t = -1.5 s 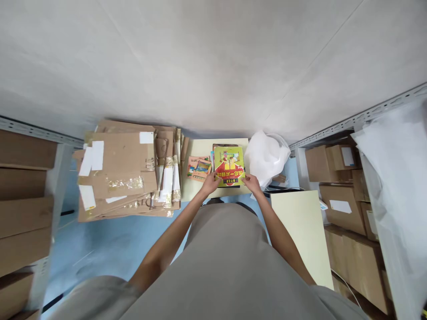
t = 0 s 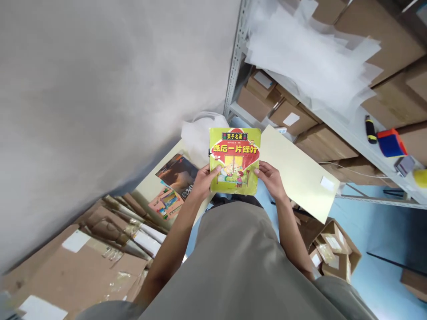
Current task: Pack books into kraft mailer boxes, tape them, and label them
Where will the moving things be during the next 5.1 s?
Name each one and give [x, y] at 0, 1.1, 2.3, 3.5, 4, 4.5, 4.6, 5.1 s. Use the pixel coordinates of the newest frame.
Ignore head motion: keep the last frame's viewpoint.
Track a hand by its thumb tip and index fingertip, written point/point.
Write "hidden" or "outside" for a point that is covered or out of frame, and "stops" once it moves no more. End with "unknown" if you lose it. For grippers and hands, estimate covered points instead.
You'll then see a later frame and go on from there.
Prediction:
green children's picture book: [234, 161] [316, 145] [333, 152] [379, 148] [372, 152] [361, 155] [368, 155] [335, 155]
left hand: [223, 167]/[224, 165] [321, 146]/[308, 148] [334, 148]/[321, 149] [367, 156]/[347, 155] [362, 163]/[350, 160] [347, 150]/[333, 139] [350, 151]/[334, 147] [328, 159]/[320, 158]
right hand: [255, 170]/[252, 163] [328, 153]/[318, 150] [343, 159]/[326, 158] [368, 165]/[375, 153] [363, 162]/[360, 151] [369, 160]/[355, 155] [371, 161]/[357, 156] [332, 158]/[325, 156]

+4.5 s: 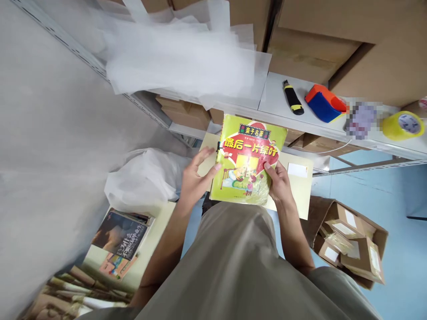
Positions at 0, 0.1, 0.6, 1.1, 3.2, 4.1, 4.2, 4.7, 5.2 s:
green children's picture book: [248, 161] [249, 161] [235, 165] [237, 162] [215, 151] stops
white foam wrapping sheet: hidden hidden hidden hidden hidden [116, 184] [100, 185] [39, 159] [138, 140]
left hand: [222, 164]/[215, 149] [221, 167]/[221, 158] [233, 170]/[233, 169] [231, 170]/[228, 158] unknown
right hand: [264, 163]/[260, 155] [265, 164]/[261, 155] [245, 164]/[248, 159] [243, 163]/[242, 166] [213, 152]/[216, 156] [133, 173]/[140, 173] [119, 177]/[129, 176] [63, 168]/[31, 155] [169, 149]/[164, 141]

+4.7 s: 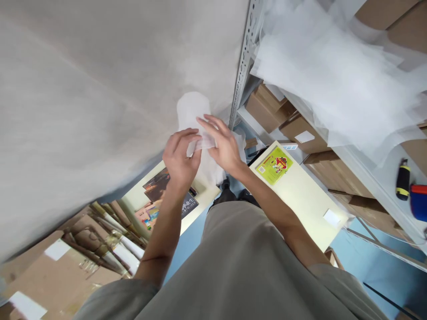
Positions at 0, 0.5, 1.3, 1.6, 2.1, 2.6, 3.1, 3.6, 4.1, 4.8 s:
green children's picture book: [274, 165] [274, 165] [274, 165] [274, 165] [274, 165] [274, 165] [274, 165] [274, 165] [274, 165] [283, 166]
white foam wrapping sheet: [196, 123] [258, 138] [281, 181] [289, 190] [288, 196] [296, 202] [295, 206] [291, 202] stops
left hand: [197, 144]/[198, 133] [245, 153]/[255, 142] [273, 190]/[278, 182] [287, 201]/[293, 195] [274, 202]/[271, 189] [274, 203]/[273, 191] [275, 200]/[276, 189] [272, 190]/[273, 178] [267, 181]/[270, 171] [269, 162]/[266, 162]
right hand: [207, 140]/[196, 118] [283, 164]/[282, 153] [285, 203]/[295, 196] [289, 203]/[294, 194] [309, 220]/[307, 214] [324, 228]/[317, 228] [320, 235]/[321, 237] [291, 217]/[295, 214] [278, 190]/[278, 186] [268, 187]/[270, 181]

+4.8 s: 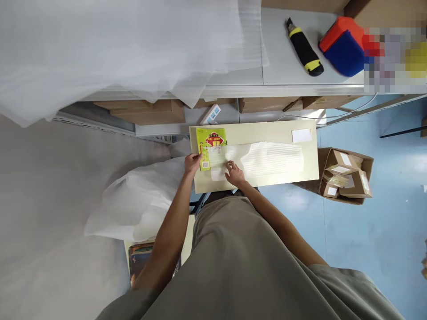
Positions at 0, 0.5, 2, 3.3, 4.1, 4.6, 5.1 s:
green children's picture book: [213, 148] [219, 145] [273, 157] [275, 156] [268, 155] [250, 163] [247, 157]
white foam wrapping sheet: [256, 160] [264, 160] [256, 157] [248, 158] [245, 151] [235, 153] [234, 152]
left hand: [202, 154]/[202, 156] [215, 157]/[209, 160] [263, 164]/[263, 164] [277, 164]/[268, 152] [272, 169]/[269, 163] [242, 167]/[241, 168] [218, 161]/[210, 155]
right hand: [226, 173]/[224, 164] [235, 164]/[232, 158] [297, 158]/[297, 160] [282, 155]/[287, 152] [274, 150]/[270, 151] [245, 149]/[243, 150] [240, 150]/[234, 151]

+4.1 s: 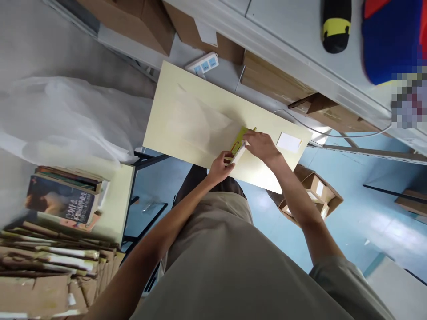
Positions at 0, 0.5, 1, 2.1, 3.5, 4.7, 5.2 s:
green children's picture book: [238, 147] [217, 146] [219, 139] [217, 136] [210, 135] [182, 107] [165, 101]
white foam wrapping sheet: [212, 129] [205, 126] [208, 127] [217, 138] [211, 133] [182, 105] [165, 99]
left hand: [232, 163]/[233, 156] [203, 146]/[202, 146] [181, 125]/[174, 114] [206, 136]/[200, 139] [212, 138]/[208, 136] [160, 98]/[161, 90] [106, 120]/[112, 116]
right hand: [247, 144]/[241, 143] [217, 128]/[215, 127] [212, 127]/[206, 124] [227, 143]/[233, 139] [225, 145]/[226, 141] [184, 117]/[191, 114] [150, 125]/[156, 123]

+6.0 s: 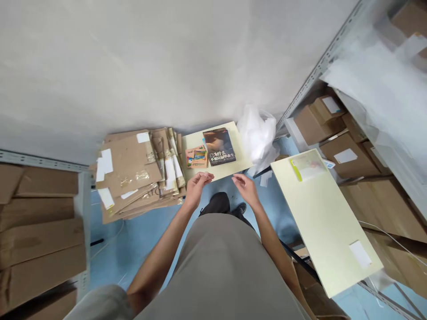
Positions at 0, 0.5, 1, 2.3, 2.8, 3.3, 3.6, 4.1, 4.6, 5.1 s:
flattened kraft boxes with white labels: [129, 165] [114, 165] [87, 157] [101, 157] [102, 157] [54, 158] [91, 178] [99, 176] [107, 175] [109, 172]
left hand: [208, 172]/[209, 180] [141, 192]/[141, 173] [103, 178]/[109, 166] [108, 176]/[119, 164] [116, 185]/[124, 169] [78, 189]/[76, 173] [128, 205]/[127, 190] [130, 210]/[130, 191] [153, 203]/[155, 183] [145, 199]/[151, 187]
right hand: [232, 178]/[231, 177] [169, 190]/[175, 188] [150, 193]/[158, 191] [164, 187]/[174, 185] [145, 189]/[154, 187] [153, 188]/[158, 186] [152, 191]/[152, 193] [173, 188]/[176, 184] [175, 184]/[176, 183] [169, 182]/[174, 184]

